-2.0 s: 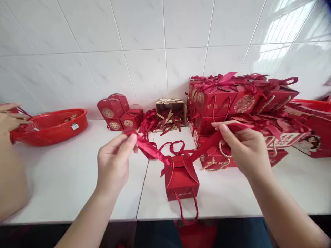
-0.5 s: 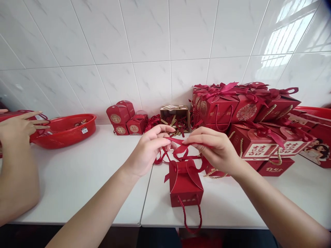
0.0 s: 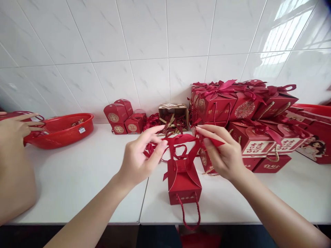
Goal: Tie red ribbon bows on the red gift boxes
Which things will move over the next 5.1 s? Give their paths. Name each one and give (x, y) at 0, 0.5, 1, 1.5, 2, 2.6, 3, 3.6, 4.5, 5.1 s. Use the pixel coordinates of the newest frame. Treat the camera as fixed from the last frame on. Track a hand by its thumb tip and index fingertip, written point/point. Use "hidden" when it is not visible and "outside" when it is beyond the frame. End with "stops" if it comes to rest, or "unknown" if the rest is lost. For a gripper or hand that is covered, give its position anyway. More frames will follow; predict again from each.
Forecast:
red gift box with cord handles: (184, 183) (183, 182) (186, 185) (188, 185) (196, 199) (199, 201) (198, 201) (194, 193) (195, 153) (217, 140)
red satin ribbon: (181, 140) (184, 173) (181, 174) (184, 178) (193, 189) (195, 182) (195, 185) (191, 180) (184, 138) (209, 127)
left hand: (164, 144)/(164, 129) (146, 176)/(149, 172) (179, 177)/(176, 163) (178, 178)/(172, 172) (183, 185)/(184, 196) (189, 185)/(203, 184) (195, 185)/(199, 190) (185, 169)/(182, 180) (198, 164)/(180, 139) (222, 147)/(202, 120)
right hand: (207, 142)/(196, 134) (243, 171)/(249, 167) (187, 184)/(179, 165) (204, 179)/(209, 175) (214, 174)/(220, 188) (201, 189)/(208, 192) (203, 193)/(211, 191) (212, 182)/(217, 185) (229, 195)/(225, 192) (230, 196)/(224, 191)

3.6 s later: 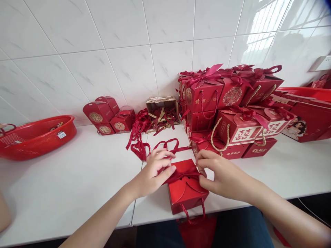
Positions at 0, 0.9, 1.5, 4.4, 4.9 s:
red gift box with cord handles: (187, 187) (189, 146) (213, 128) hidden hidden
red satin ribbon: (185, 173) (185, 129) (209, 115) hidden hidden
left hand: (173, 166)/(171, 177) (184, 160)/(164, 135) (210, 138)/(189, 112) (131, 115)/(125, 112) (130, 118)/(127, 119)
right hand: (202, 175)/(207, 178) (220, 185)/(216, 183) (221, 185)/(215, 181) unknown

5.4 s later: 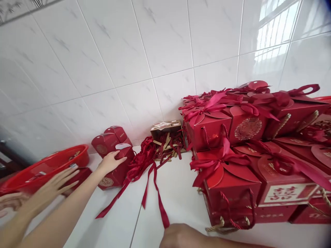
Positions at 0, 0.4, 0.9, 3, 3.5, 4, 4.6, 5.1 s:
red gift box with cord handles: (113, 172) (126, 164) (131, 154) (166, 217) (164, 212) (153, 241) (153, 247) (154, 246)
red gift box with open flaps: (126, 156) (143, 141) (150, 137) (181, 173) (178, 175) stops
red satin ribbon: (160, 190) (161, 206) (162, 209) hidden hidden (175, 220) (174, 229) (182, 226)
left hand: (125, 156)/(119, 151) (135, 143)/(131, 131) (146, 148)/(147, 132) (161, 217)/(173, 202) (172, 196)/(171, 190) (155, 221)/(162, 215) (164, 232)/(172, 220) (167, 220)/(173, 220)

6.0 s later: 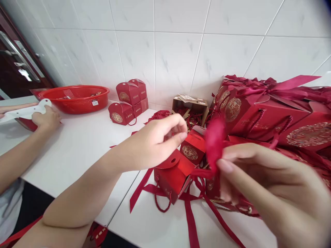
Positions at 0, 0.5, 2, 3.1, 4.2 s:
red gift box with cord handles: (173, 176) (177, 173) (181, 186) (185, 198) (189, 199)
red satin ribbon: (189, 167) (183, 161) (183, 178) (193, 187) (195, 183)
left hand: (187, 138)/(182, 144) (170, 150)/(173, 150) (146, 115)/(142, 106) (154, 176)/(140, 176) (170, 178)/(169, 188)

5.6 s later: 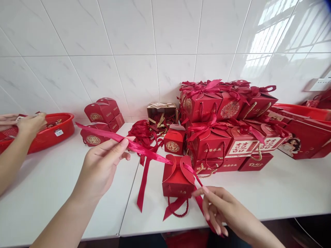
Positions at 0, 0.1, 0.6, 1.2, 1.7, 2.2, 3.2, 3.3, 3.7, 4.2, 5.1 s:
red gift box with cord handles: (178, 177) (178, 176) (178, 175) (172, 185) (158, 194) (157, 196) (160, 196) (160, 193) (173, 192) (174, 189) (175, 199)
red satin ribbon: (168, 161) (167, 161) (169, 162) (170, 168) (158, 169) (166, 132) (160, 153) (163, 158) (172, 183) (173, 180) (174, 174)
left hand: (129, 143)/(130, 143) (126, 142)/(127, 143) (120, 146)/(125, 146) (122, 130)/(125, 131) (126, 121)/(138, 127) (166, 135)/(164, 153) (147, 145)/(145, 120) (133, 152)/(119, 119) (133, 179)/(137, 171) (152, 176)/(147, 189) (162, 181)/(175, 174)
right hand: (204, 185)/(197, 199) (202, 179)/(196, 188) (215, 176)/(217, 183) (220, 154)/(215, 149) (201, 126)/(194, 132) (167, 140)/(162, 140) (183, 161)/(169, 153) (205, 166)/(196, 157) (229, 187)/(228, 173) (194, 183)/(197, 184) (174, 181)/(175, 188)

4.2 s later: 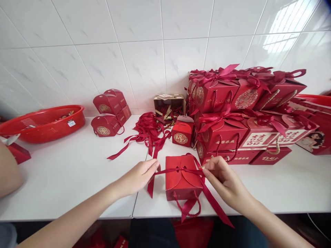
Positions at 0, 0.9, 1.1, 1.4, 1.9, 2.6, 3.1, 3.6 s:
red gift box with cord handles: (183, 178) (184, 187) (182, 187) (182, 185) (180, 184) (174, 175) (211, 160) (302, 101)
red satin ribbon: (182, 169) (183, 164) (182, 167) (182, 168) (180, 170) (173, 164) (216, 146) (324, 80)
left hand: (161, 165)/(156, 176) (172, 170)/(185, 164) (172, 170)/(186, 172) (175, 169)/(181, 175) (171, 166)/(166, 175) (157, 157)/(158, 166) (156, 159)/(158, 144) (161, 160)/(161, 155)
right hand: (205, 173)/(207, 173) (184, 170)/(186, 176) (186, 174)/(191, 176) (189, 176)/(193, 176) (202, 171)/(205, 172) (192, 188)/(188, 162) (218, 191)/(236, 138) (301, 93)/outside

